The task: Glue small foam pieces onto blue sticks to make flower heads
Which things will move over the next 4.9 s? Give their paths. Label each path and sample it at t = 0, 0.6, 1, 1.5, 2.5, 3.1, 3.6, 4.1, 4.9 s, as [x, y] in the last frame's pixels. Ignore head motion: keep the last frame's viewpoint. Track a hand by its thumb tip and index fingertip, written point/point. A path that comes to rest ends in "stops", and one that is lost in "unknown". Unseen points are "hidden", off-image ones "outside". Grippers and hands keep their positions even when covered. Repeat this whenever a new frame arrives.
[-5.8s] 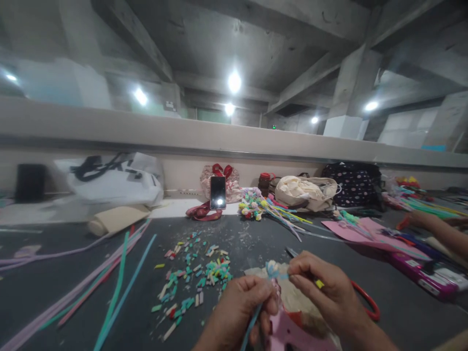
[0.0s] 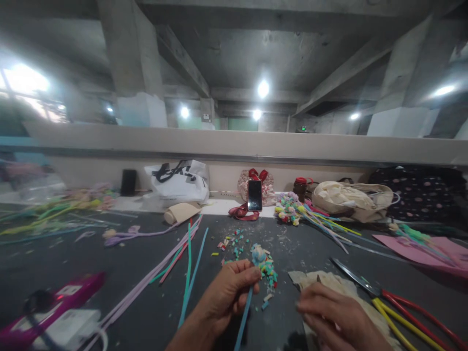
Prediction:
blue stick with foam flower head: [252, 285] [257, 298] [258, 298] [247, 288] [256, 284] [256, 282] [257, 289] [259, 286] [307, 295]
pink hot glue gun: hidden [326, 348] [326, 348] [326, 348] [326, 348] [326, 348] [326, 348] [326, 348] [337, 328]
small blue foam piece: hidden hidden hidden hidden [269, 267] [260, 262] [264, 268] [267, 271] hidden
left hand: [262, 270]/[254, 282] [271, 287]/[262, 296] [270, 286]/[262, 294] [259, 266]/[251, 276] [261, 264]/[260, 282] [260, 264]/[260, 282] [267, 270]/[263, 288] [266, 272]/[263, 286] [313, 279]/[310, 288]

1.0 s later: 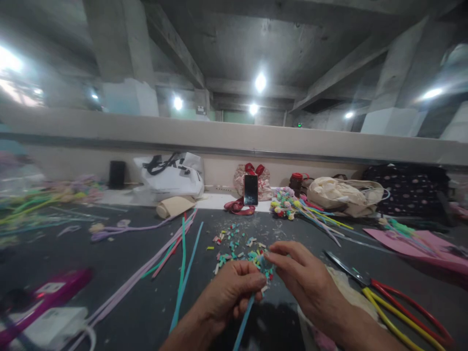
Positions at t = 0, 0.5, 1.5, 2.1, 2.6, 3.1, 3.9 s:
blue stick with foam flower head: [254, 292] [243, 282] [252, 278] [253, 276] [254, 283] [255, 280] [302, 288]
pink hot glue gun: [324, 341] [324, 341] [324, 341] [324, 341] [324, 341] [324, 341] [331, 318]
small blue foam piece: hidden hidden [266, 261] [256, 256] [260, 262] [264, 265] hidden
left hand: [266, 280]/[258, 287] [255, 260]/[247, 270] [257, 258]/[256, 275] [257, 258]/[256, 276] [264, 264]/[259, 281] [263, 266]/[259, 279] [308, 272]/[305, 280]
right hand: [283, 270]/[267, 257] [281, 286]/[279, 296] [267, 266]/[267, 267] [257, 259]/[258, 266] [263, 264]/[265, 277] [266, 269]/[270, 276] [346, 346]/[338, 324]

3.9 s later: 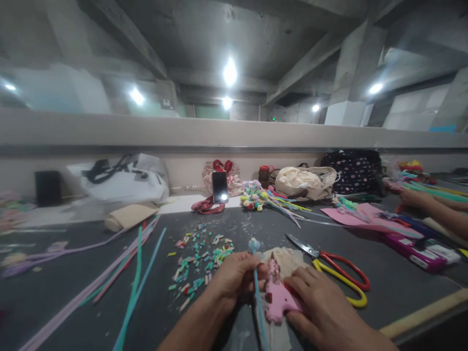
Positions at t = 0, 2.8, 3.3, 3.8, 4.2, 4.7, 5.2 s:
blue stick with foam flower head: [255, 275] [255, 265] [254, 267] [260, 273] [268, 277] stops
pink hot glue gun: [279, 295] [303, 274] [293, 301] stops
left hand: [261, 259]/[259, 267] [260, 252]/[260, 262] [261, 256]/[261, 278] [269, 271]/[267, 293] [272, 281]/[277, 296] stops
right hand: [293, 315]/[288, 299] [278, 264]/[270, 263] unknown

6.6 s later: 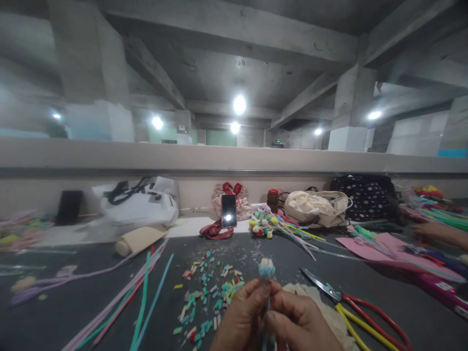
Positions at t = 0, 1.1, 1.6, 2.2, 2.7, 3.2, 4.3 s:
blue stick with foam flower head: [268, 292] [257, 312] [269, 299] [258, 287] [261, 290] [212, 306] [172, 298]
left hand: [271, 287]/[277, 291] [257, 321]/[266, 296] [253, 314]/[270, 277] [261, 279]/[262, 287] [268, 283]/[266, 296] [227, 288]/[220, 299] [187, 269]/[192, 269]
right hand: [265, 317]/[268, 335] outside unknown

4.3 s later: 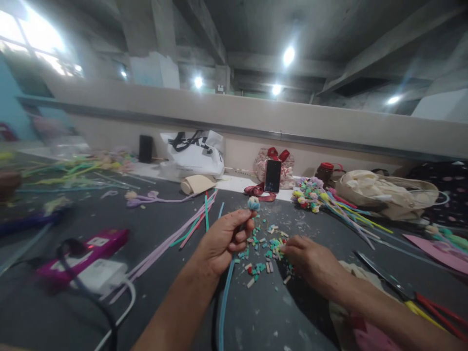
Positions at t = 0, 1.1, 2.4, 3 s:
blue stick with foam flower head: [241, 235] [251, 243] [269, 253] [271, 254]
left hand: [253, 216]/[257, 218] [267, 224]/[267, 236] [282, 240]/[279, 246] [284, 241]/[283, 250]
right hand: [293, 257]/[281, 256] [265, 242]/[261, 243] [282, 242]/[283, 243] [288, 244]/[288, 249]

